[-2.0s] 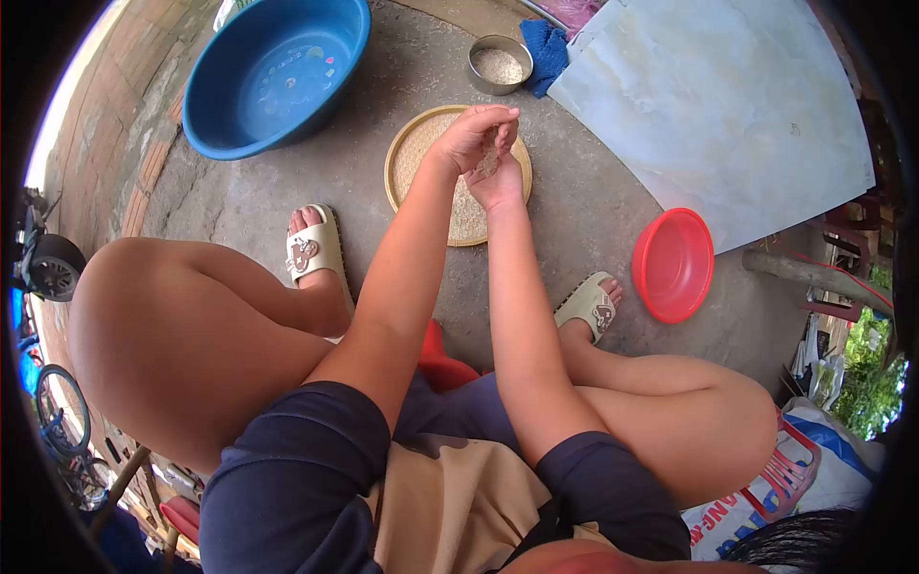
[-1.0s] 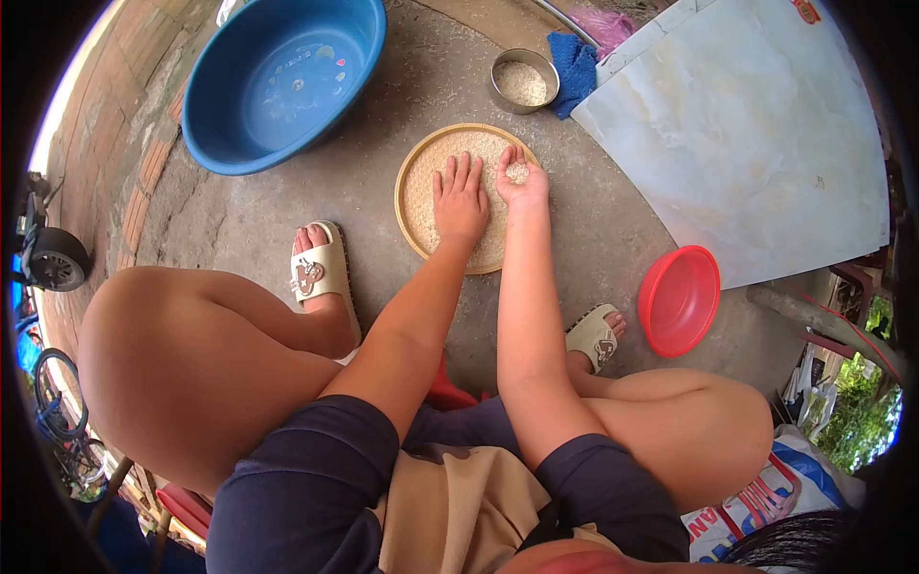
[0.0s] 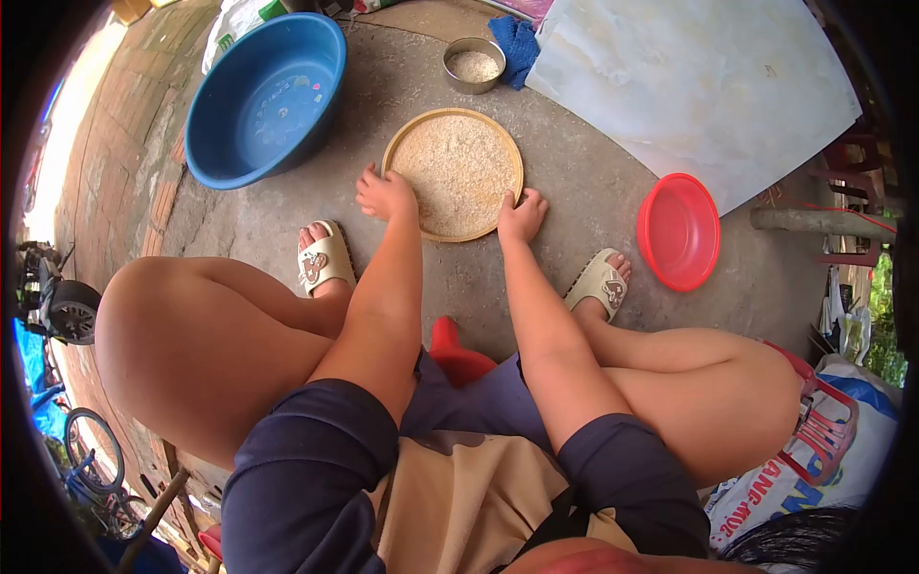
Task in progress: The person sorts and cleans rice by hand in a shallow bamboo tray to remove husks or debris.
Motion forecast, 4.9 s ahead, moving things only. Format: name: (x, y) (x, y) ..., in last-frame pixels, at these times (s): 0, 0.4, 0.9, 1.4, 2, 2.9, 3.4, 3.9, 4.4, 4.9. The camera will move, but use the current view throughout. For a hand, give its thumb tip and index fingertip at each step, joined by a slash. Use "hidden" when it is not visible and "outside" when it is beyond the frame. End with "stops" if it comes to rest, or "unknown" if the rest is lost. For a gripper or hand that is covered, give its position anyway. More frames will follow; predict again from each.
round bamboo tray of rice: (452, 175) (513, 187) (507, 179) (480, 169) (496, 178) (502, 185) stops
left hand: (388, 170)/(375, 162) (448, 182)/(437, 183) (449, 171)/(436, 185) (417, 167)/(409, 181) (435, 171)/(427, 183) (526, 207)/(536, 181) (530, 151)/(535, 137) (553, 124)/(573, 124) (569, 134)/(583, 130) (519, 201)/(520, 177)
right hand: (515, 193)/(529, 193) (575, 206)/(578, 213) (572, 201)/(572, 208) (545, 182)/(551, 187) (557, 197)/(563, 204) (560, 213)/(569, 214) (568, 162)/(566, 161) (540, 140)/(534, 131) (539, 125)/(531, 119) (551, 154)/(540, 138)

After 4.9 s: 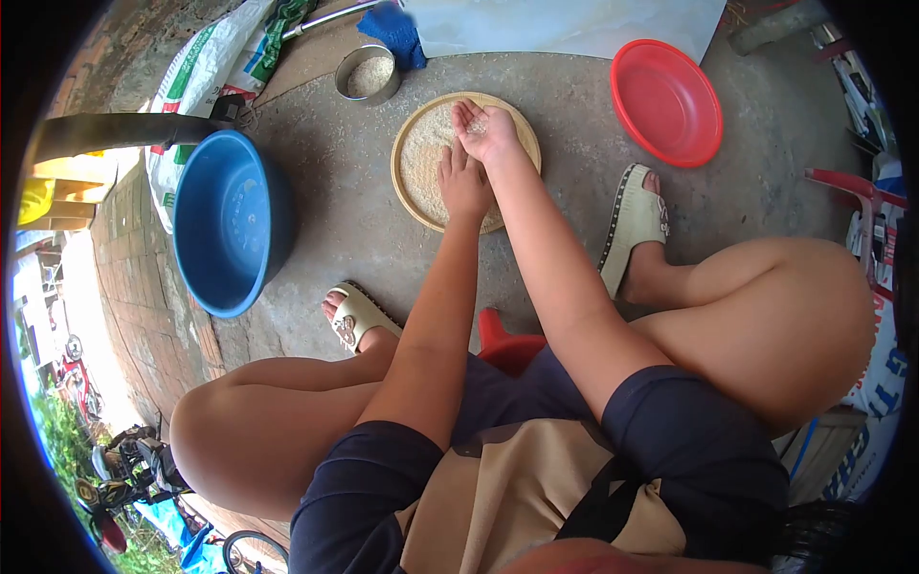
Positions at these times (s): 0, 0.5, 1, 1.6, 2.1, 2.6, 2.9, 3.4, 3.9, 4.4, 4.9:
handful of rice grains: (478, 126) (477, 132) (470, 134) (484, 129) (498, 127) (498, 139) (514, 124) (508, 144) (515, 139) stops
left hand: (485, 169)/(471, 147) (459, 135)/(457, 132) (462, 118)/(460, 111) (448, 116)/(436, 98) (472, 169)/(470, 167) (468, 123)/(458, 115) (505, 185)/(500, 172) (493, 137)/(487, 129) (504, 173)/(498, 161) (505, 125)/(499, 121) (511, 177)/(508, 166)
right hand: (484, 107)/(462, 101) (486, 112)/(461, 106) (467, 110)/(450, 106) (484, 104)/(467, 103) (504, 110)/(485, 103) (494, 123)/(477, 125) (513, 109)/(498, 108) (509, 131)/(491, 130) (514, 115)/(520, 122) (518, 119)/(504, 120) (516, 117)/(521, 120)

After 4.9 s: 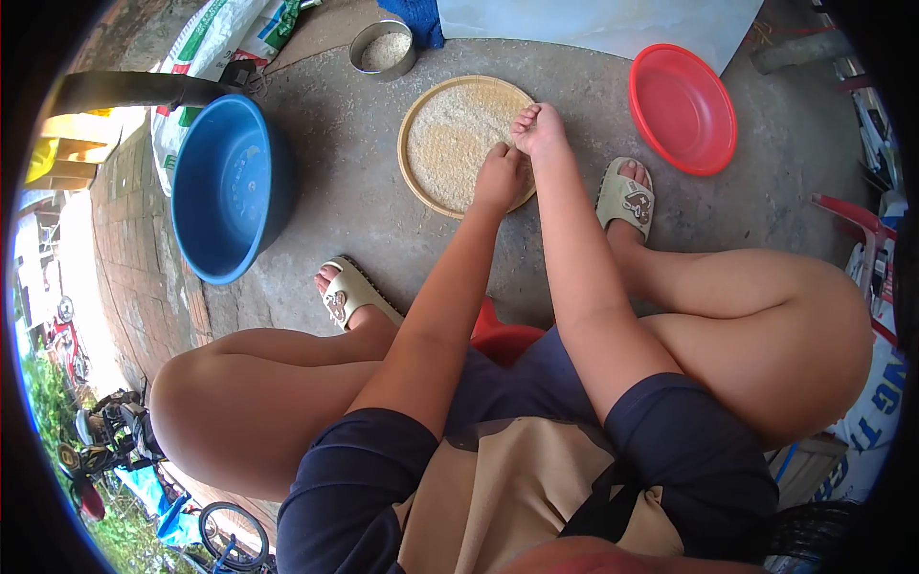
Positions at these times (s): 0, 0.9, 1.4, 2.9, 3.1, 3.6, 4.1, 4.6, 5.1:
round bamboo tray of rice: (471, 148) (471, 148) (471, 148) (471, 148) (471, 148) (474, 152) (351, 40) (264, 1) (322, 58)
handful of rice grains: (530, 128) (529, 116) (529, 123) (417, 38) (379, 50) hidden hidden hidden hidden
left hand: (519, 164)/(517, 153) (494, 117)/(483, 107) (493, 140)/(488, 135) (451, 145)/(434, 124) (450, 146)/(435, 124) (410, 167)/(399, 168) (230, 71)/(237, 69) (120, 109)/(135, 84) (207, 92)/(220, 87)
right hand: (530, 106)/(535, 109) (526, 97)/(525, 96) (533, 109)/(527, 104) (414, 17)/(401, 37) (459, 45)/(482, 58) (537, 125)/(545, 114) outside unknown

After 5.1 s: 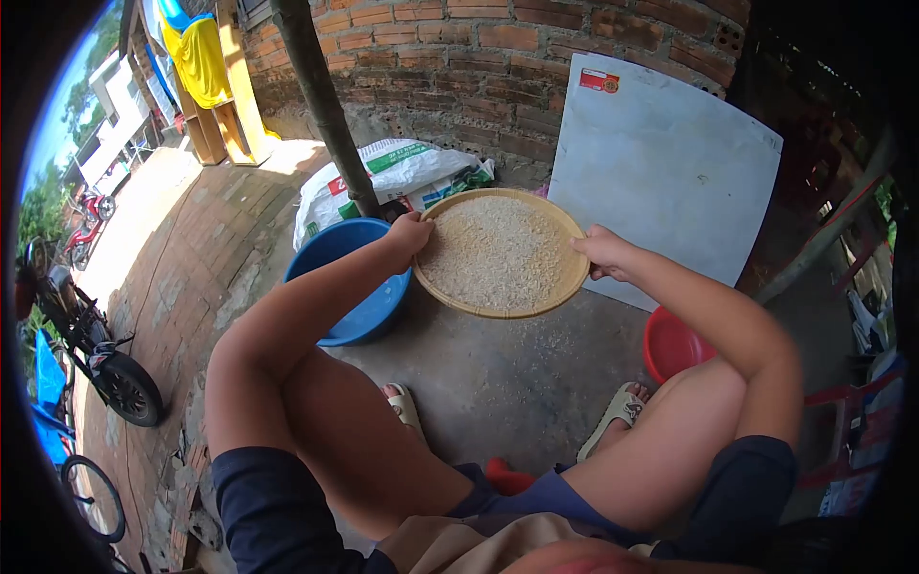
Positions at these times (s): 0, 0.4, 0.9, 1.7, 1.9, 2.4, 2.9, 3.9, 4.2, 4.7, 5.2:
round bamboo tray of rice: (500, 253) (502, 238) (499, 246) (515, 232) (527, 232) (546, 243) (546, 241) (551, 253) (502, 245) (508, 240) (516, 237)
left hand: (432, 222)/(434, 225) (444, 204)/(447, 209) (445, 205)/(448, 210) (456, 195)/(454, 196) (461, 197)/(459, 199) (488, 210)/(479, 209) (505, 224)/(482, 215) (482, 227)/(478, 230) (447, 205)/(449, 206) stops
right hand: (569, 240)/(574, 248) (574, 221)/(577, 233) (566, 236)/(567, 252) (584, 220)/(583, 232) (591, 215)/(588, 225) (606, 227)/(604, 237) (593, 220)/(599, 230) (607, 222)/(612, 236) (569, 228)/(572, 249) (578, 219)/(578, 236) (588, 216)/(584, 230)

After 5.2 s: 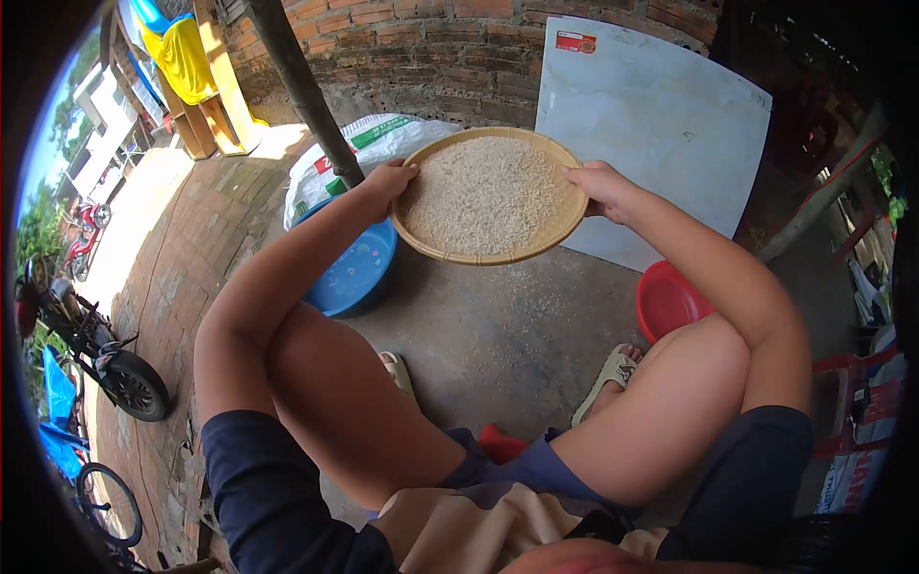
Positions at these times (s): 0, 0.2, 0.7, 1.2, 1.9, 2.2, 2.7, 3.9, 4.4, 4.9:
round bamboo tray of rice: (490, 195) (525, 189) (503, 193) (502, 207) (532, 211) (511, 204) (532, 207) (517, 199) (538, 206) (554, 211)
left hand: (417, 165)/(423, 169) (438, 162)/(438, 164) (425, 171)/(427, 173) (439, 179)/(446, 180) (464, 183)/(464, 184) (441, 174)/(444, 172) (464, 177)/(462, 179) (468, 167)/(460, 171) (486, 166)/(475, 171) (500, 167)/(493, 170)
right hand: (560, 169)/(558, 185) (590, 160)/(585, 171) (578, 164)/(576, 178) (574, 183)/(578, 196) (588, 186)/(587, 199) (572, 182)/(572, 193) (590, 183)/(587, 193) (563, 210)/(584, 208) (581, 197)/(603, 197) (607, 188)/(620, 198)

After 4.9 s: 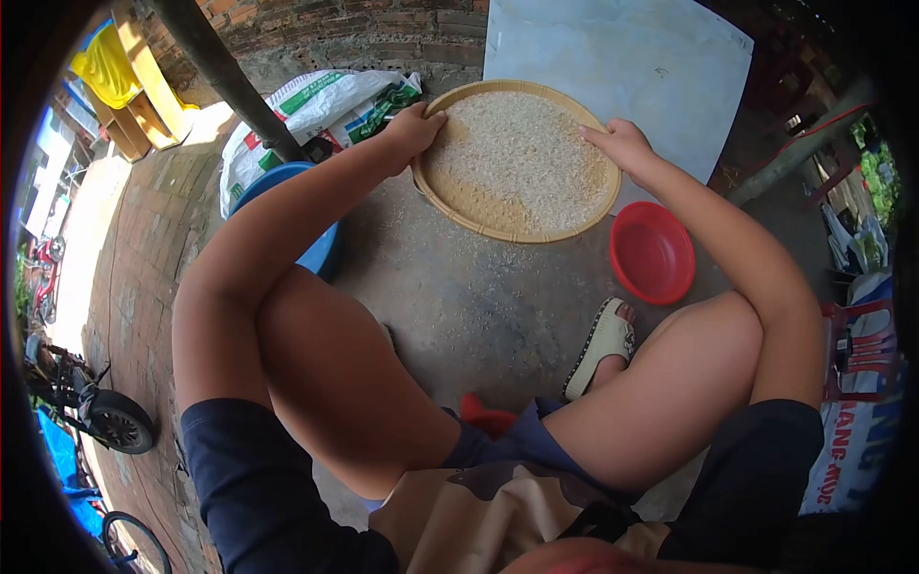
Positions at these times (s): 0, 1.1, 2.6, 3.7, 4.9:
round bamboo tray of rice: (517, 161) (484, 148) (479, 157) (536, 97) (445, 251)
left hand: (448, 115)/(439, 118) (417, 99)/(419, 117) (416, 111)/(418, 115) (415, 28)/(419, 42) (383, 231)/(383, 231)
right hand: (579, 130)/(593, 141) (565, 112)/(557, 124) (572, 131)/(554, 144) (623, 61)/(613, 87) (516, 216)/(507, 219)

